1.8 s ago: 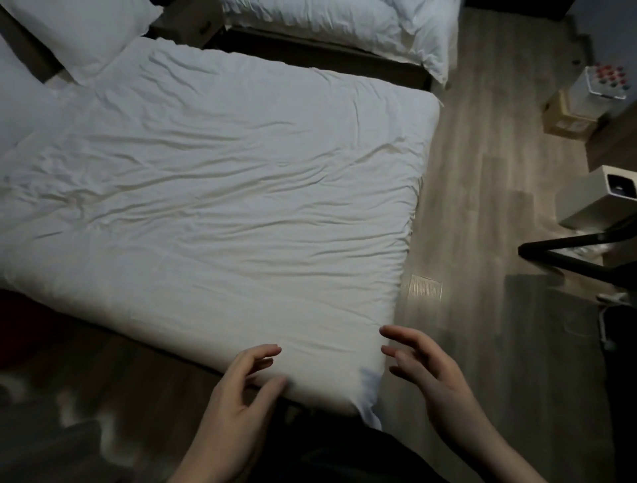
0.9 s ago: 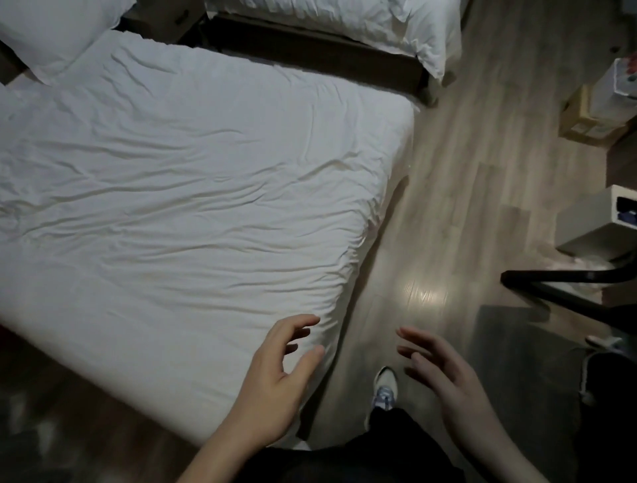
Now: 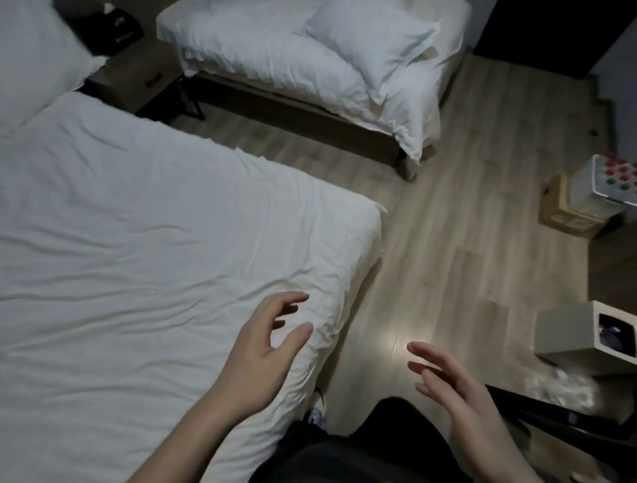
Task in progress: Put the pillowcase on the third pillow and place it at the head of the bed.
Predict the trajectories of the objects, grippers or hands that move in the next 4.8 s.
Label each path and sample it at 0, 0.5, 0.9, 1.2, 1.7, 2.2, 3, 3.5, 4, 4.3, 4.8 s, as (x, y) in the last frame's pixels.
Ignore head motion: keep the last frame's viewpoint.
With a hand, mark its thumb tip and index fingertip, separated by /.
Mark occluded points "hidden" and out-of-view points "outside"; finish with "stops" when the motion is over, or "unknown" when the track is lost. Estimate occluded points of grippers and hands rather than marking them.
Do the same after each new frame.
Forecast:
white pillow with gold lettering: (370, 38) (370, 38) (370, 38) (370, 38) (370, 38) (370, 38) (370, 38) (370, 38) outside outside (367, 8)
left hand: (304, 324)/(307, 299) (415, 155)/(414, 141) (412, 98)/(412, 86) (430, 48)/(430, 40) (425, 19)/(425, 11) outside outside outside outside outside outside
right hand: (425, 375)/(411, 349) (496, 161)/(490, 143) (491, 75)/(482, 65) (501, 51)/(490, 54) (476, 19)/(471, 14) outside (409, 5)/(418, 9) (392, 19)/(408, 28) outside outside outside

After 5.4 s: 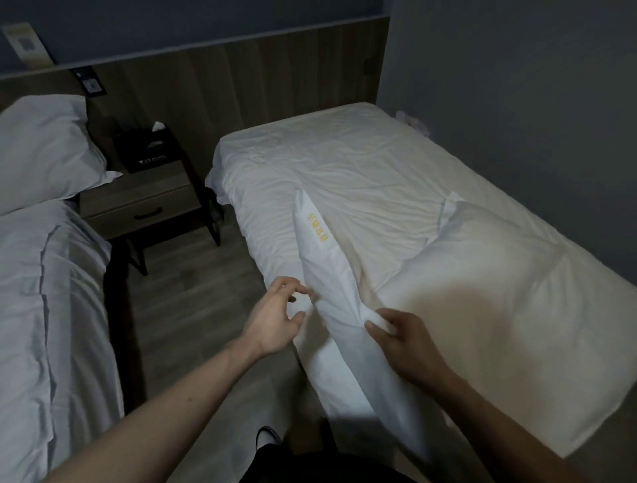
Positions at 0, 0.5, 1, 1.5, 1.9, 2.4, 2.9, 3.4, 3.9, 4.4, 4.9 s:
white pillow with gold lettering: (373, 344) (316, 318) (273, 261) (246, 185) (216, 140) (205, 125) (223, 106) (233, 89) (234, 99) (230, 95) (228, 97)
left hand: (303, 314)/(308, 293) (202, 244)/(204, 205) (144, 207)/(124, 211) (155, 136)/(139, 144) (141, 86)/(128, 95) (139, 65)/(133, 75) (173, 62)/(165, 72) (194, 53)/(185, 59) (189, 67)/(187, 72) (170, 69)/(169, 72) (166, 69)/(167, 69)
right hand: (368, 322)/(377, 340) (279, 258)/(306, 276) (255, 179)/(268, 193) (268, 127)/(266, 132) (247, 84)/(249, 88) (236, 70)/(236, 78) (250, 52)/(250, 61) (258, 46)/(261, 54) (253, 64)/(256, 67) (247, 70)/(251, 64) (238, 74)/(245, 70)

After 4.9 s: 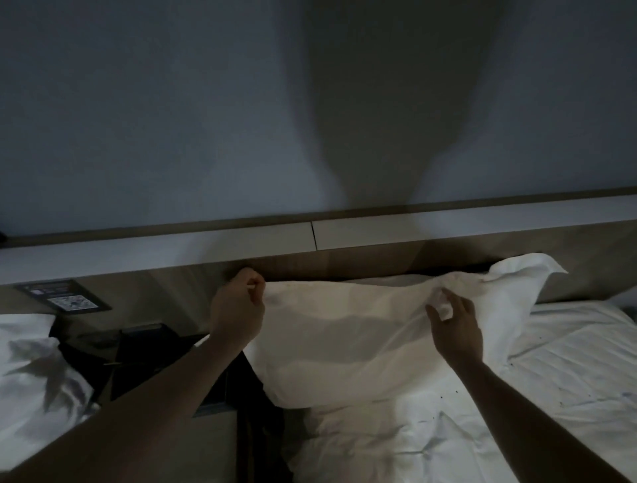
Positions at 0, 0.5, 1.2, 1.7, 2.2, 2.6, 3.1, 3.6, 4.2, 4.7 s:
white pillow with gold lettering: (378, 337) (372, 348) (394, 337) (402, 336) (398, 324) (392, 319) (383, 322) (380, 321) (367, 312) (367, 312)
left hand: (258, 285)/(261, 283) (268, 340)/(233, 324) (287, 305)/(279, 288) (285, 289)/(280, 305) (291, 275)/(284, 280) (280, 270)/(277, 270) (263, 273)/(262, 275) (296, 308)/(279, 292) (308, 326)/(286, 289) (319, 363)/(311, 325)
right hand: (427, 307)/(443, 291) (405, 324)/(418, 301) (466, 282)/(472, 287) (494, 261)/(495, 268) (506, 266)/(508, 260) (567, 255)/(564, 262) (550, 258)/(545, 271) (467, 284)/(474, 264) (457, 293)/(467, 268) (442, 325)/(452, 295)

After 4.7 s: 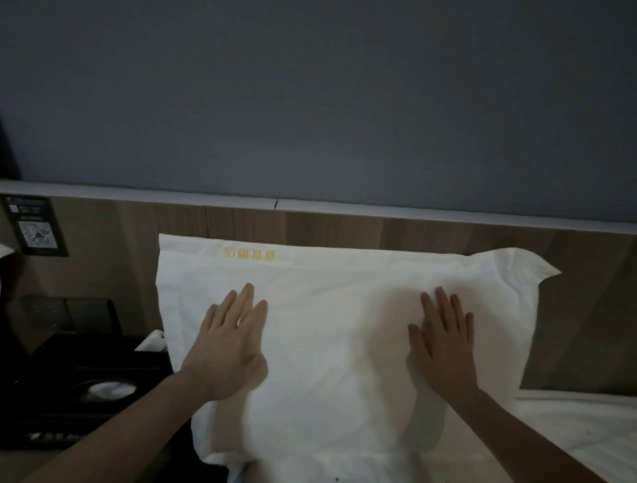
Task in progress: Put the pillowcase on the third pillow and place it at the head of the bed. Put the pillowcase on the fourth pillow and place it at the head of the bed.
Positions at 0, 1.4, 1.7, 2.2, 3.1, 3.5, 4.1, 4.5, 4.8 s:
left hand: (262, 349)/(261, 297) outside outside unknown
right hand: (417, 325)/(428, 295) outside outside unknown

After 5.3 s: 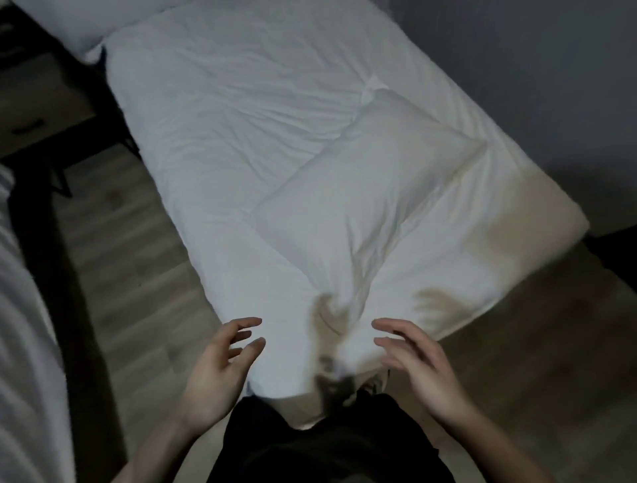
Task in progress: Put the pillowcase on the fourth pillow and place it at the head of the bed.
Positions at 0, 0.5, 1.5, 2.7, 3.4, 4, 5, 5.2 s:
white pillow with gold lettering: (366, 199) (366, 199) (366, 199) (459, 231) (535, 197) outside outside outside
left hand: (261, 340)/(265, 324) (303, 380)/(300, 362) (363, 268)/(355, 266) (509, 290)/(478, 286) outside outside outside outside
right hand: (387, 341)/(377, 327) (414, 354)/(403, 341) (425, 229)/(428, 228) (482, 197)/(484, 202) outside outside outside outside

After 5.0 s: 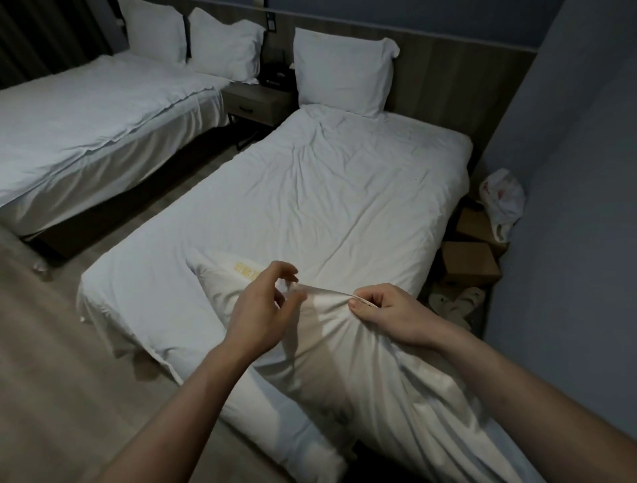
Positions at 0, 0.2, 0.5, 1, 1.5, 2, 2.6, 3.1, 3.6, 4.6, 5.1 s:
white pillow with gold lettering: (373, 373) (380, 360) (390, 289) (439, 197) (456, 178) (466, 159) (469, 112) (462, 111) (446, 104) (469, 71) (466, 87)
left hand: (305, 290)/(300, 283) (314, 269)/(306, 276) (350, 216)/(344, 222) (404, 147)/(403, 151) (412, 122)/(407, 128) (414, 121)/(410, 131) (441, 81)/(439, 91) (447, 67)/(444, 76) (441, 49)/(440, 56) (441, 38)/(440, 44) (440, 54)/(436, 60)
right hand: (350, 301)/(378, 315) (363, 287)/(390, 304) (396, 238)/(416, 254) (439, 168)/(457, 182) (451, 126)/(472, 134) (464, 117)/(481, 124) (476, 94)/(485, 106) (479, 90)/(488, 96) (479, 96)/(489, 102) (487, 61)/(497, 63) (491, 83)/(493, 86)

